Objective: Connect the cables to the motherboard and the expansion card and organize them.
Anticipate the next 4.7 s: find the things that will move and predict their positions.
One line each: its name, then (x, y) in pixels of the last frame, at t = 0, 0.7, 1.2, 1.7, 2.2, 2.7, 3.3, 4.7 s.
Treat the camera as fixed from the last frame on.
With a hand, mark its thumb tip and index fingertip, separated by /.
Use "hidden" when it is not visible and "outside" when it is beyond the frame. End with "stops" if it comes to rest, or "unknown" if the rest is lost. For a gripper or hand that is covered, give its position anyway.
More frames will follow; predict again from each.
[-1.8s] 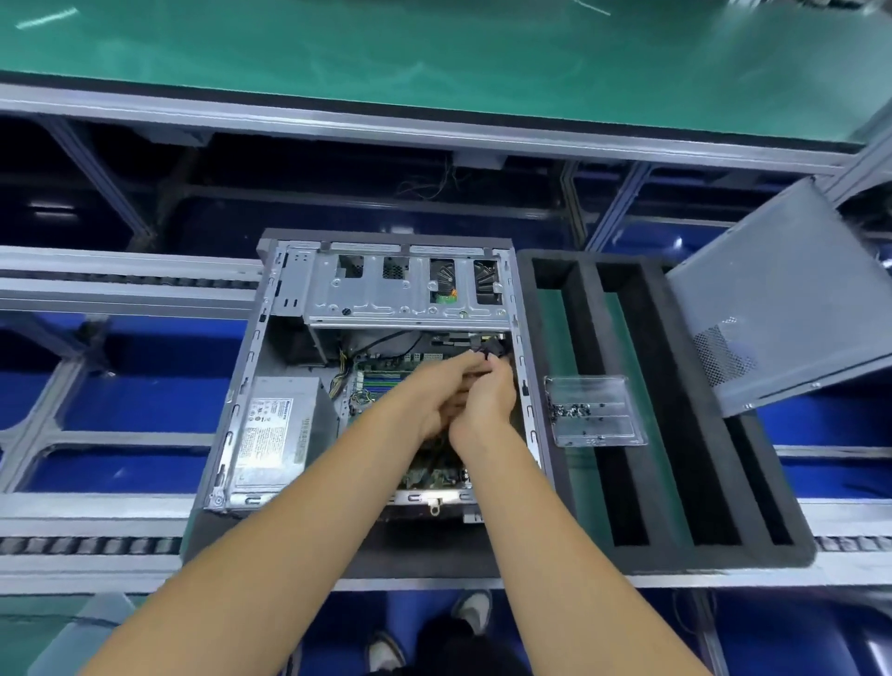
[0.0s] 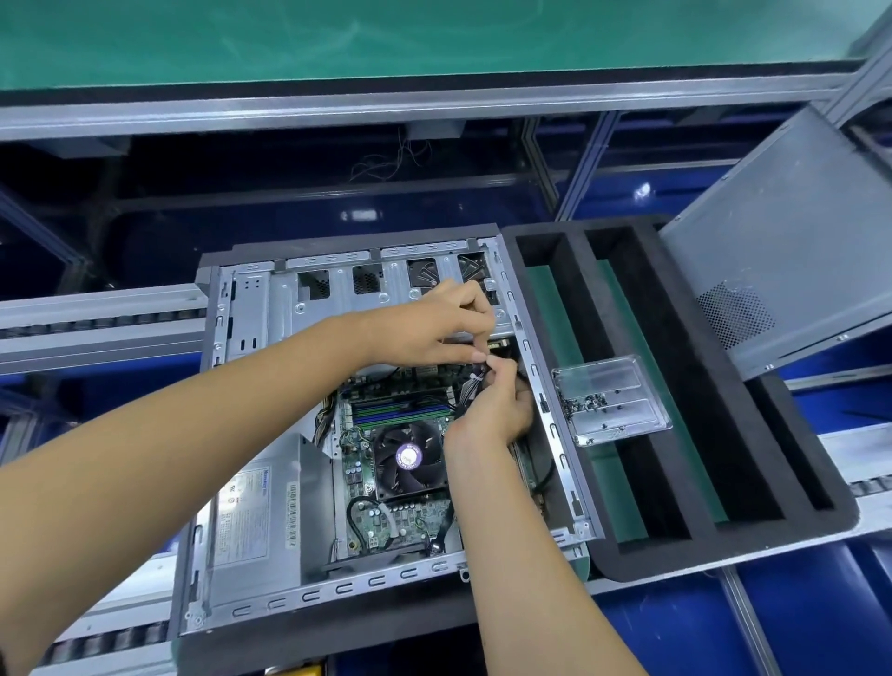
left hand: (484, 358)/(475, 355) (490, 351)/(488, 345) (483, 346)/(500, 332) (478, 369)/(490, 342) (481, 364)/(478, 348) (483, 363)/(479, 339) (490, 359)/(482, 347) (494, 357)/(481, 350)

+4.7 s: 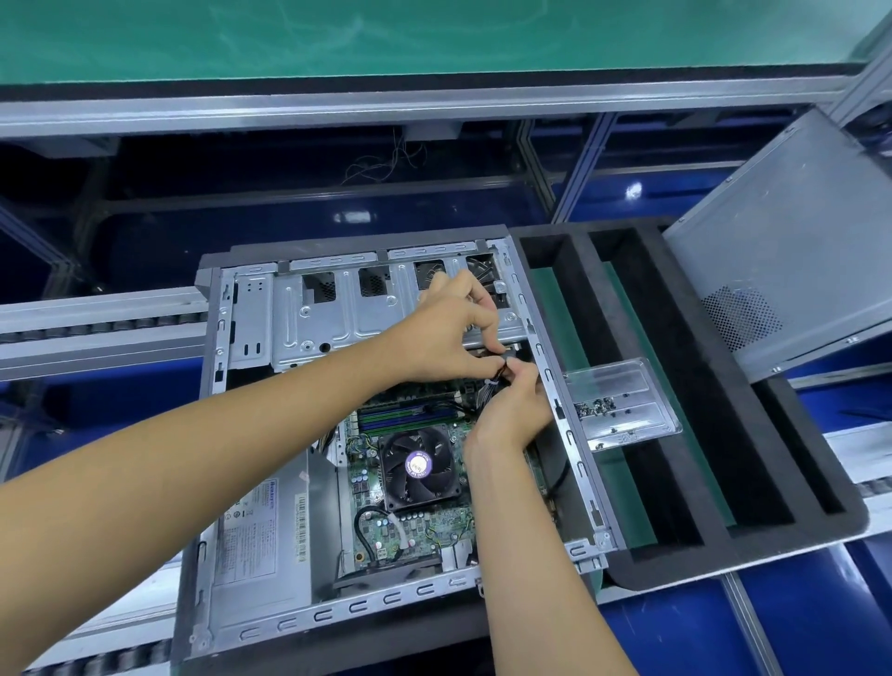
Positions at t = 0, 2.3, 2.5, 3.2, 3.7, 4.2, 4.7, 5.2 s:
left hand: (508, 364)/(495, 357) (508, 364)/(499, 355) (507, 364)/(497, 359) (503, 361)/(486, 363) (497, 358)/(486, 363) (502, 357)/(487, 367) (499, 361)/(494, 361) (502, 363)/(489, 337)

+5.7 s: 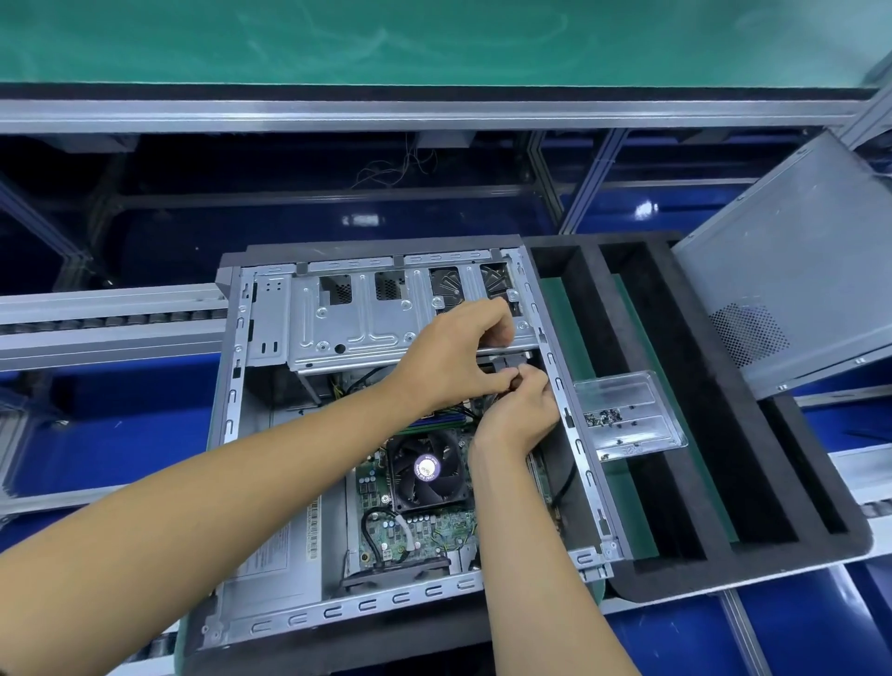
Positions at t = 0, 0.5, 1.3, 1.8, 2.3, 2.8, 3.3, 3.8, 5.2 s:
black cable bundle: (513, 381) (506, 371) (511, 381) (507, 380) (504, 384) (506, 382) (507, 391) (495, 395) (515, 374)
left hand: (516, 372)/(505, 343) (520, 378)/(515, 359) (510, 387)/(512, 355) (518, 377)/(520, 360) (506, 381)/(516, 358) (507, 396)/(517, 356) (523, 386)/(521, 365) (513, 377)/(503, 364) (513, 363)/(496, 375)
right hand: (528, 374)/(509, 372) (520, 374)/(509, 369) (529, 386)/(514, 373) (516, 375)/(504, 383) (518, 382)/(505, 371) (525, 384)/(511, 374) (522, 382)/(511, 380) (507, 370)/(498, 372) (511, 366)/(504, 373)

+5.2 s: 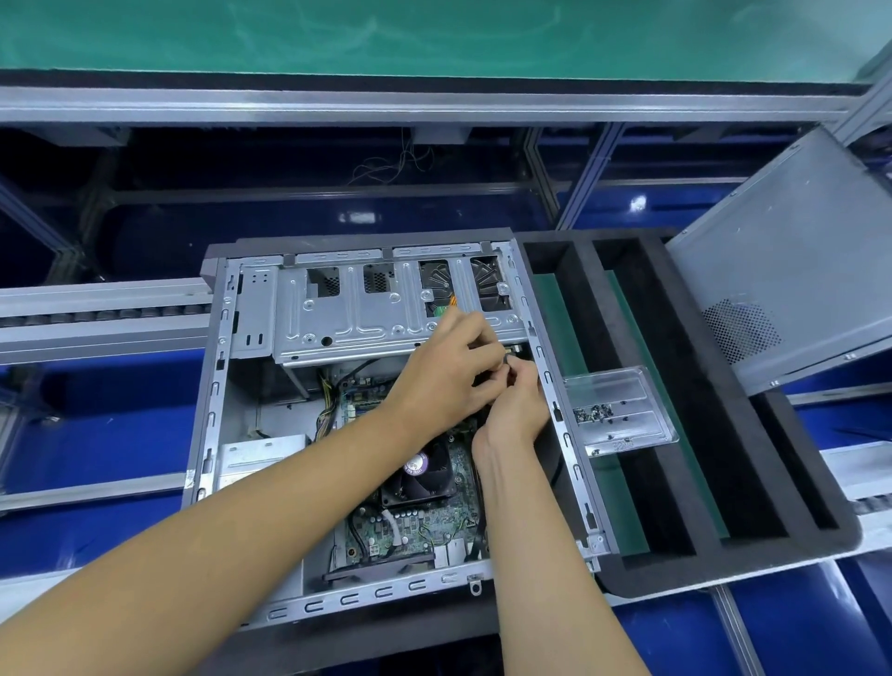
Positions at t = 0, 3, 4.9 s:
left hand: (502, 357)/(484, 369) (500, 368)/(500, 340) unknown

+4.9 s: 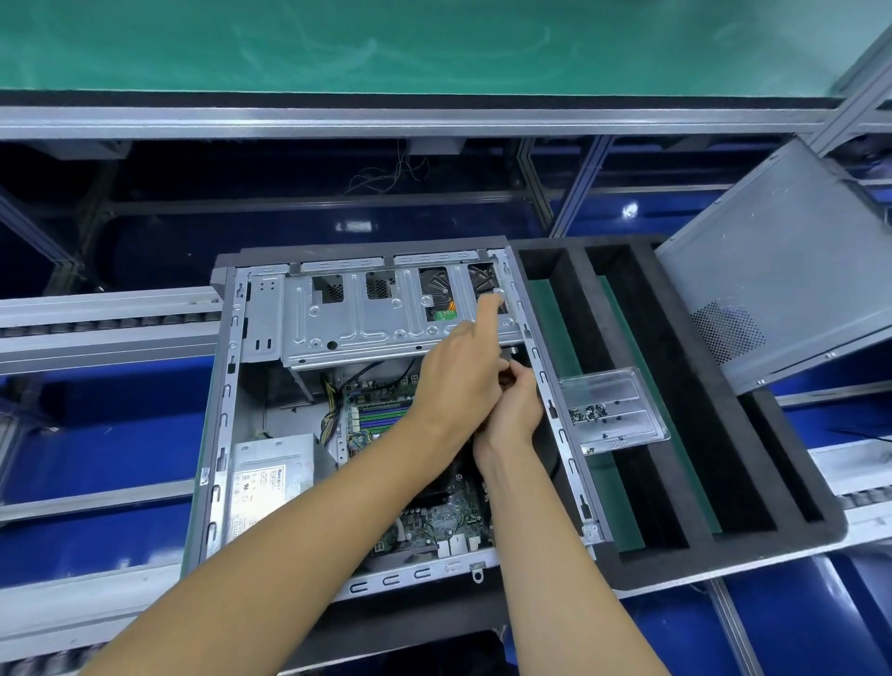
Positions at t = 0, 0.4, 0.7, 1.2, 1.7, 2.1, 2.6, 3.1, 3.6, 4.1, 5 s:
black cable bundle: hidden (498, 379) (483, 363) (496, 380) (492, 383) (483, 391) stops
yellow and black power cable: (332, 414) (332, 414) (332, 414) hidden hidden hidden (342, 432) (342, 420) (365, 394) (398, 387) (372, 387)

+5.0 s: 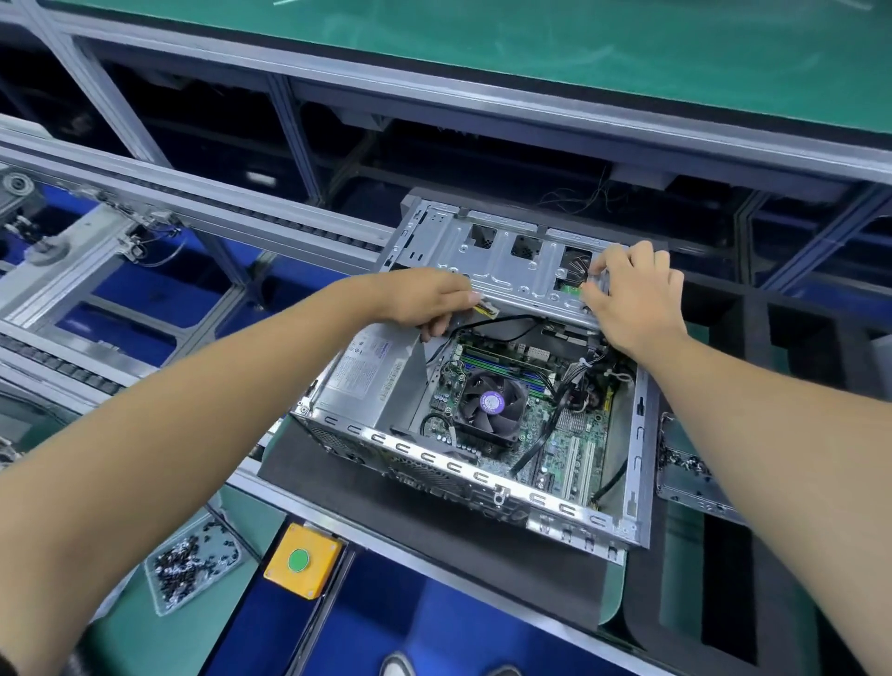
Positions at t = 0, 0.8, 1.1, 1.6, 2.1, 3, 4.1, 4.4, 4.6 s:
yellow and black power cable: (481, 309) (487, 330) (512, 321) (529, 348) (515, 336) (540, 348) stops
left hand: (477, 295)/(457, 318) (471, 333)/(467, 327) (475, 327)/(480, 335) (527, 346)/(511, 341) (492, 327)/(510, 311) (531, 355)/(524, 331) (524, 340)/(525, 329) (537, 343)/(532, 327) (541, 350)/(532, 331)

